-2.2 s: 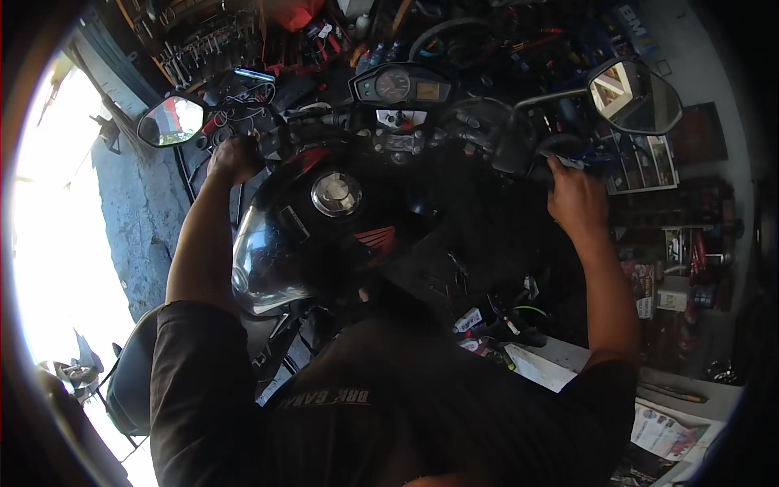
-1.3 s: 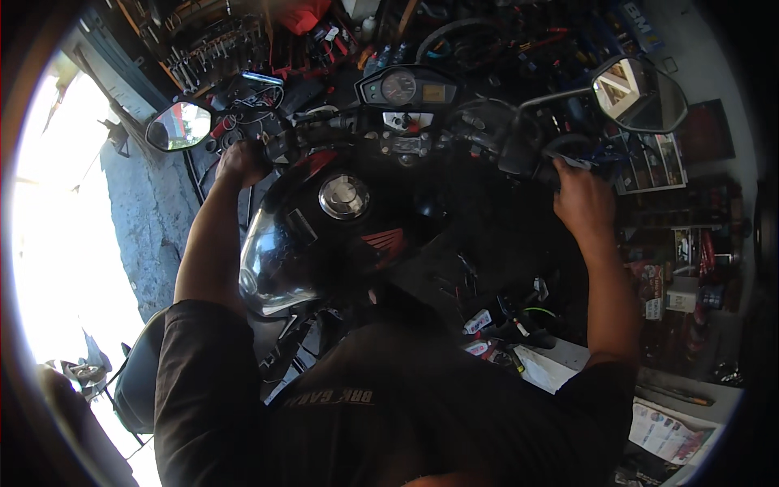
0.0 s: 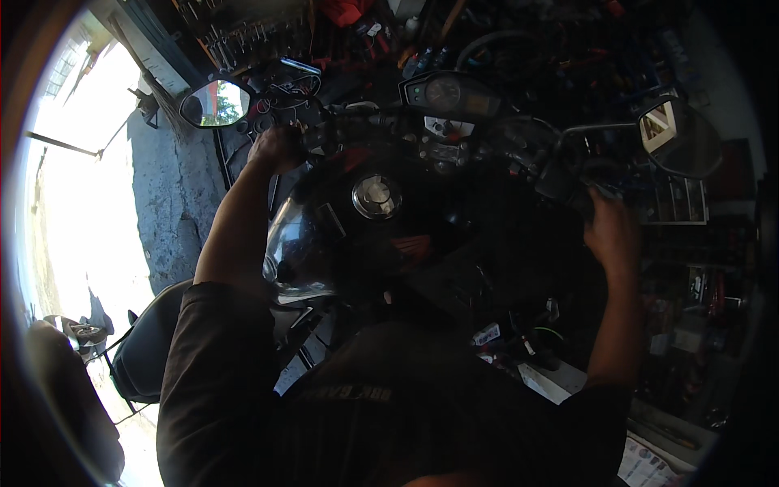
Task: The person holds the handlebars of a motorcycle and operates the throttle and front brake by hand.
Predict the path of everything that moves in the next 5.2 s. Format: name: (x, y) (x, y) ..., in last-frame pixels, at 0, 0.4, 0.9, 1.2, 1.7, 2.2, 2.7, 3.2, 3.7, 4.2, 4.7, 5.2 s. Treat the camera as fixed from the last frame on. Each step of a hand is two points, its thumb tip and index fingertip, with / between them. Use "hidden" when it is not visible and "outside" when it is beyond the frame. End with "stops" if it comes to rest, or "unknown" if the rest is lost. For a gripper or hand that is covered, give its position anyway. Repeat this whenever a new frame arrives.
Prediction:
black throttle grip: (599, 213) (602, 216) hidden hidden hidden hidden hidden (606, 219) (589, 184) (585, 173) stops
clutch lever: hidden hidden (276, 158) (271, 176) (273, 162) (267, 182) (271, 157) (273, 138) (275, 127) (264, 139) stops
left hand: (302, 152)/(296, 139) (300, 156)/(300, 138) (308, 176)/(303, 138) (298, 182)/(295, 153) (309, 170)/(299, 130) (300, 181)/(288, 161) (302, 174)/(301, 132) (289, 161)/(289, 141) (321, 144)/(288, 116) (452, 128)/(430, 113) (444, 129)/(434, 116) (445, 115)/(435, 111)
right hand: (592, 222)/(592, 186) (586, 223)/(590, 190) (612, 246)/(618, 238) (612, 250)/(620, 241) (623, 281)/(638, 268) (635, 311)/(650, 277) (621, 281)/(629, 248) (594, 230)/(597, 199) (548, 211)/(571, 182) (545, 194)/(567, 170) stops

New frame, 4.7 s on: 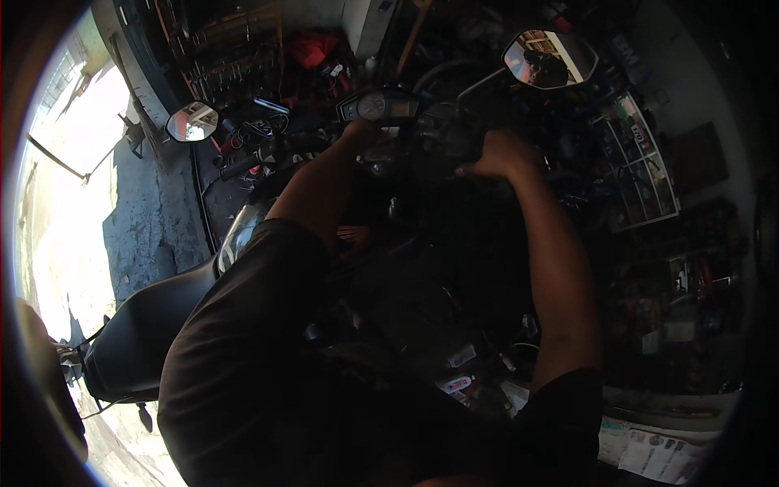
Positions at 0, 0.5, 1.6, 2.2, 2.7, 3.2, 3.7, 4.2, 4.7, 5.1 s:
clutch lever: (231, 156) (231, 156) (241, 144) stops
left hand: (384, 144)/(377, 135) (387, 133)/(379, 131) (259, 170)/(261, 153) (260, 162)/(262, 149) stops
right hand: (464, 176)/(484, 152) (464, 174)/(485, 151) (467, 176)/(488, 151) (468, 178)/(494, 158) (469, 178)/(493, 156) (471, 178)/(494, 159) stops

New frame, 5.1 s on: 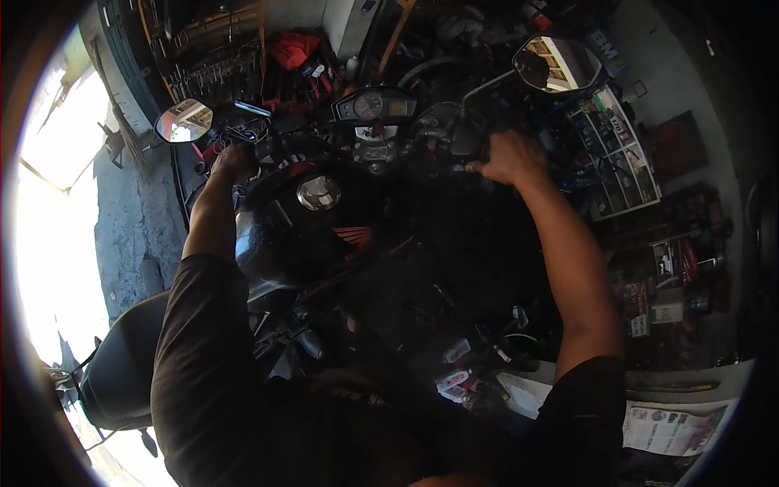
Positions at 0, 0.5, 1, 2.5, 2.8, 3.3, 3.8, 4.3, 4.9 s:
right hand: (473, 171)/(497, 157) (470, 175)/(495, 156) (469, 175)/(498, 157) (467, 176)/(498, 163) (466, 176)/(497, 163) (467, 175)/(495, 162) (493, 171)/(497, 160) (497, 166)/(497, 156) (498, 166)/(498, 159)

